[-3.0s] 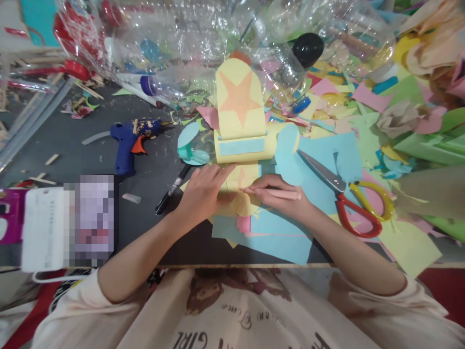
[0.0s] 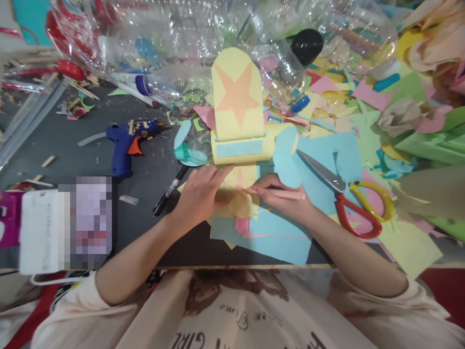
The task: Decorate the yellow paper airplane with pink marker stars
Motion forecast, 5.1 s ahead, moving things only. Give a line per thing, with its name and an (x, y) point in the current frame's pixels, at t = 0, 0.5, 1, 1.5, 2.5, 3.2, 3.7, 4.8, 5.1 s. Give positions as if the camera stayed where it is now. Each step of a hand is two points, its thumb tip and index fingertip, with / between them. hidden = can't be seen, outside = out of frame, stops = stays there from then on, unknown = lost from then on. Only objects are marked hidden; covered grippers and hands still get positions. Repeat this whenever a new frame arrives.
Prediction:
right hand: (252, 190)/(252, 198) (251, 193)/(250, 200) (253, 187)/(252, 194) (253, 190)/(253, 199) (252, 193)/(257, 205) (253, 193)/(262, 206) (256, 190)/(260, 201) stops

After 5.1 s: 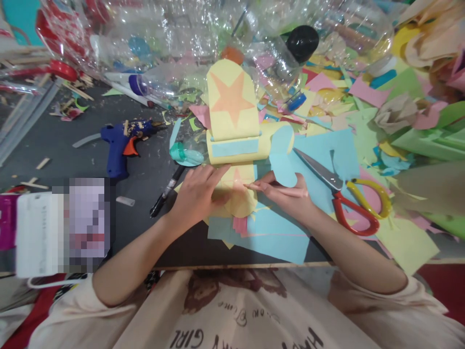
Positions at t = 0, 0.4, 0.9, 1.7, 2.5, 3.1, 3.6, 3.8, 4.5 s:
pink marker: (276, 190) (277, 190) (280, 189) (280, 182) (266, 196) (264, 207) (266, 196) (267, 200) (269, 191)
yellow paper airplane: (235, 148) (235, 148) (235, 148) (236, 135) stops
right hand: (253, 185)/(257, 197) (254, 186)/(255, 197) (257, 183)/(258, 195) (287, 171)/(252, 184) (247, 192)/(246, 198) (245, 205)/(244, 212) (249, 191)/(248, 197) (249, 197)/(247, 205) (250, 187)/(250, 189)

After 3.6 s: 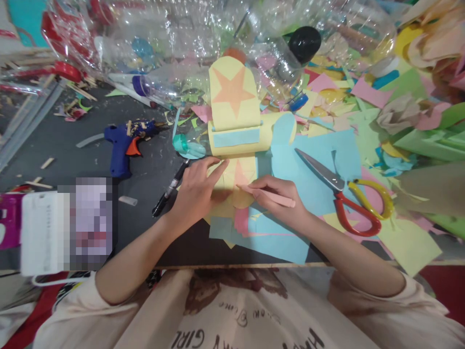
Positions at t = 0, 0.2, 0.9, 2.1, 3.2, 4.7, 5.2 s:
right hand: (251, 191)/(249, 197) (251, 197)/(249, 205) (252, 187)/(252, 189) (248, 195)/(253, 202) (249, 191)/(254, 199) (249, 194)/(255, 203) (250, 194)/(256, 203)

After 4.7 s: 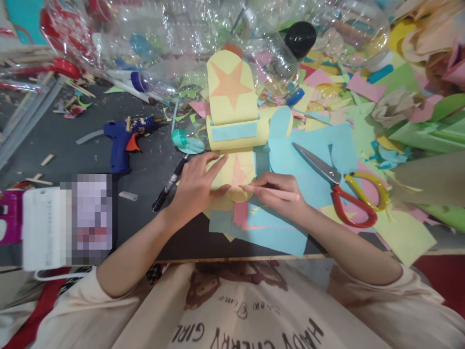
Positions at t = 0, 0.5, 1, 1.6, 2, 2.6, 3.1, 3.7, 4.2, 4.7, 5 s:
pink marker: (270, 192) (271, 191) (276, 183) (253, 171) (253, 172) (254, 171) (256, 171) stops
right hand: (248, 187)/(253, 196) (249, 188)/(255, 197) (255, 176)/(258, 186) (230, 169)/(234, 175) (231, 172)/(233, 177) (233, 172)/(235, 177) (232, 170)/(236, 178) (232, 170)/(240, 180) (233, 172)/(245, 181) (233, 171)/(246, 180) (233, 166)/(246, 176)

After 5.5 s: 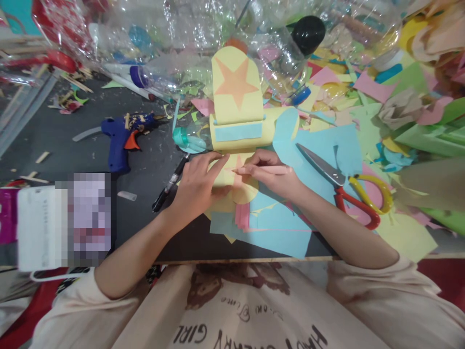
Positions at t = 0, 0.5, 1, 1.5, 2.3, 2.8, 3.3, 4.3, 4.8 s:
pink marker: (262, 170) (262, 172) (264, 170) (264, 173) (265, 169) (271, 167) (281, 172) (276, 177) (277, 176)
left hand: (228, 183)/(228, 158) (227, 183)/(228, 158) (227, 183)/(229, 158) (226, 183)/(228, 158) (226, 183)/(228, 158) (225, 183)/(228, 158) (228, 194)/(243, 196) (239, 200)/(247, 195) (238, 201)/(246, 195)
right hand: (237, 168)/(248, 179) (238, 172)/(250, 179) (240, 168)/(242, 174) (238, 173)/(247, 181) (239, 167)/(248, 177) (246, 161)/(253, 170) (247, 171)/(256, 180) (245, 176)/(263, 187) (246, 176)/(266, 186)

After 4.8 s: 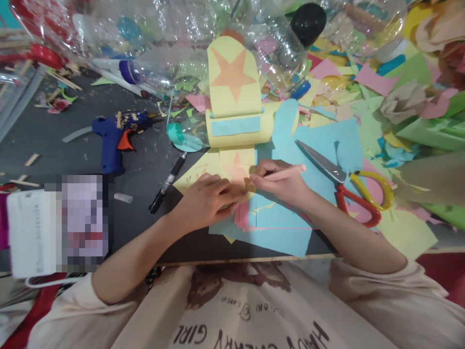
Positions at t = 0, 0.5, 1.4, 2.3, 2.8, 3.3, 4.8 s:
pink marker: (276, 174) (283, 174) (281, 172) (280, 172) (284, 170) (281, 171) (295, 168)
right hand: (245, 175)/(265, 185) (251, 175)/(258, 178) (250, 173)/(266, 181) (250, 171)/(265, 179) (252, 174)/(269, 182) (252, 174)/(273, 182) (269, 157)/(266, 179)

